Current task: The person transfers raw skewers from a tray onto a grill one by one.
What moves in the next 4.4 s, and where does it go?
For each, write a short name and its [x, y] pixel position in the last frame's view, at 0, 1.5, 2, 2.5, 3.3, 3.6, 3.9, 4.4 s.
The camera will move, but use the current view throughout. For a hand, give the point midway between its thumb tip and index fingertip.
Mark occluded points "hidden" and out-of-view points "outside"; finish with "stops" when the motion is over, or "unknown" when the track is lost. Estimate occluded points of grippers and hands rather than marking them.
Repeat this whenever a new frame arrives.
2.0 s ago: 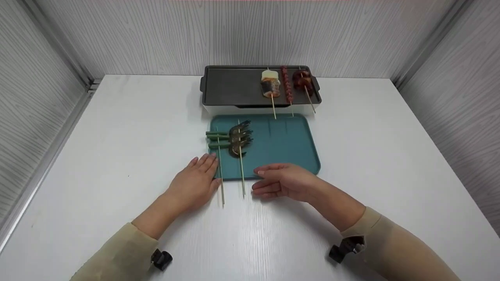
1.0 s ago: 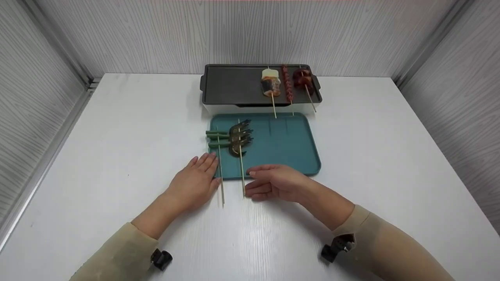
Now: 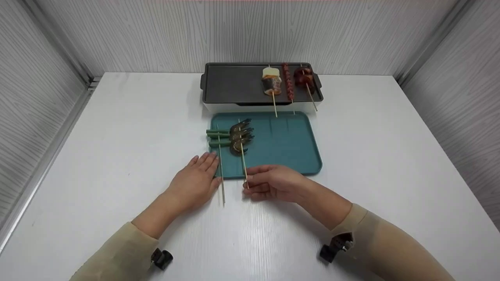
shrimp skewer: [241, 138] [242, 137] [244, 134] [250, 121] [248, 78] [248, 73] [248, 74] [247, 78]
right hand: [244, 172] [245, 171] [250, 170] [257, 162] [249, 117] [245, 108] [245, 104] [244, 104]

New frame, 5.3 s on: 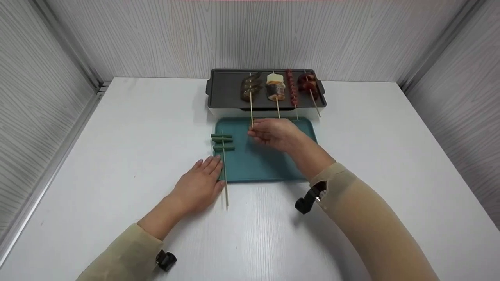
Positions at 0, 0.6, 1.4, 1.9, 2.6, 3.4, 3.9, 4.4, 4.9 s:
green vegetable skewer: [223, 144] [223, 144] [223, 144] [223, 144] [224, 145] [222, 125] [219, 88] [221, 76] [224, 84]
right hand: [250, 121] [275, 133] [302, 154] stops

